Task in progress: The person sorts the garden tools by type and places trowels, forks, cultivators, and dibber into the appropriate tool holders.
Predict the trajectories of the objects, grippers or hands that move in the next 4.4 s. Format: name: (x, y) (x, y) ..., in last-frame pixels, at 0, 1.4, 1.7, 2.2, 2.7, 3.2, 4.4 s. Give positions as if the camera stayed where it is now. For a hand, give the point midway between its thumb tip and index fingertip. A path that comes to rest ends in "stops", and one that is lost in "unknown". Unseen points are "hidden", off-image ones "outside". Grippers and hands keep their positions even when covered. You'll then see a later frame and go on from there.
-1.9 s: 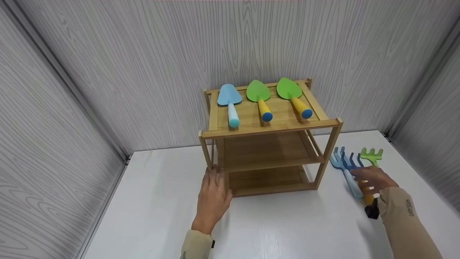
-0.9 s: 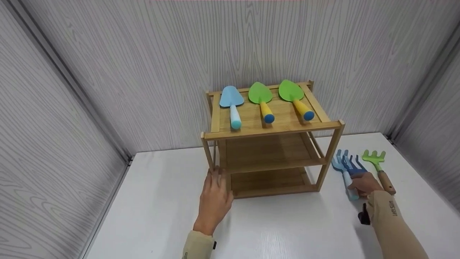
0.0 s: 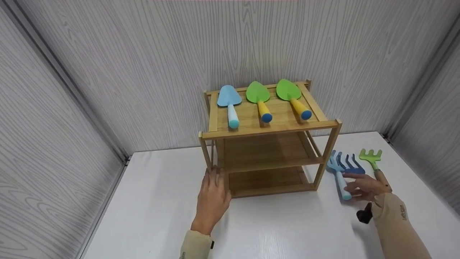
light blue garden fork: (339, 174) (339, 171) (341, 172) (341, 173) (345, 176) (348, 179) (345, 185)
right hand: (341, 179) (338, 177) (339, 179) (342, 180) (345, 183) (350, 189) (346, 196)

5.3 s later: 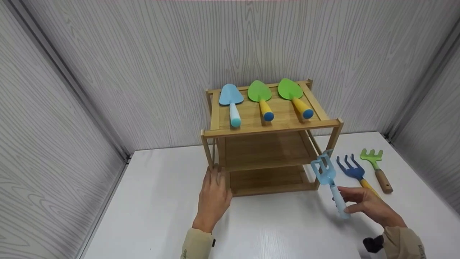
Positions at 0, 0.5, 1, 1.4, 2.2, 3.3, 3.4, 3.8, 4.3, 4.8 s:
light blue garden fork: (332, 185) (321, 183) (309, 181) (298, 180) (284, 175) (262, 165) (260, 163) (255, 160) (252, 154) (247, 151)
right hand: (334, 195) (326, 193) (315, 193) (305, 191) (290, 187) (267, 175) (264, 174) (258, 169) (254, 163) (249, 159)

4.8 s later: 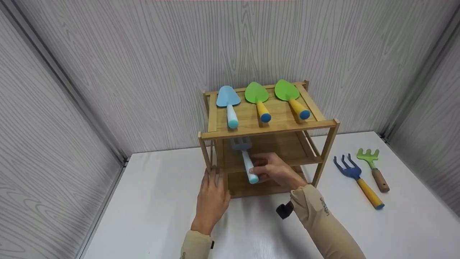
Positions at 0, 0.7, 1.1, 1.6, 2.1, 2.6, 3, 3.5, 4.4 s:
light blue garden fork: (244, 153) (239, 147) (237, 145) stops
right hand: (247, 160) (239, 151) (237, 150) (234, 150) (235, 149) (249, 146) (258, 144) (269, 146) (288, 158)

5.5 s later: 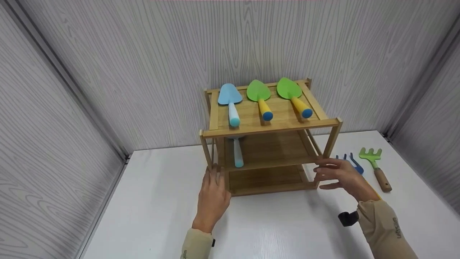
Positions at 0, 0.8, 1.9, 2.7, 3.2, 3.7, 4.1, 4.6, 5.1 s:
blue cultivator with yellow handle: (361, 175) (361, 175) (361, 175) (361, 175) (361, 175) (359, 180) (355, 184) (349, 180) (348, 177)
right hand: (313, 163) (332, 165) (365, 169) unknown

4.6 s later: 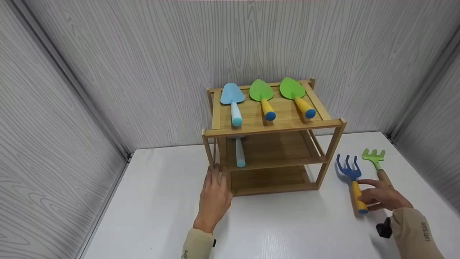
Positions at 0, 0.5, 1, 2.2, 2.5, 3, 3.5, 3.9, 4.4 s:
blue cultivator with yellow handle: (354, 183) (353, 179) (354, 179) (353, 187) (348, 188) (339, 190) (328, 185) (319, 175) (312, 166)
right hand: (356, 186) (354, 184) (354, 184) (349, 191) (345, 193) (337, 195) (327, 190) (320, 182) (314, 173)

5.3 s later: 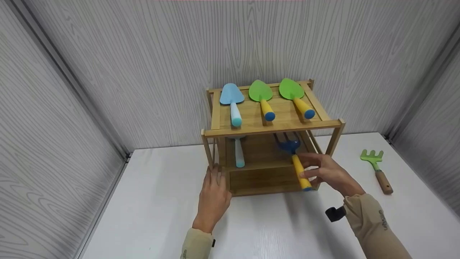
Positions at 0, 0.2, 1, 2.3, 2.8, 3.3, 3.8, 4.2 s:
blue cultivator with yellow handle: (295, 155) (290, 153) (276, 148) (264, 142) stops
right hand: (294, 162) (291, 158) (279, 150) (264, 142) (273, 141) (287, 142) (297, 152) (304, 154)

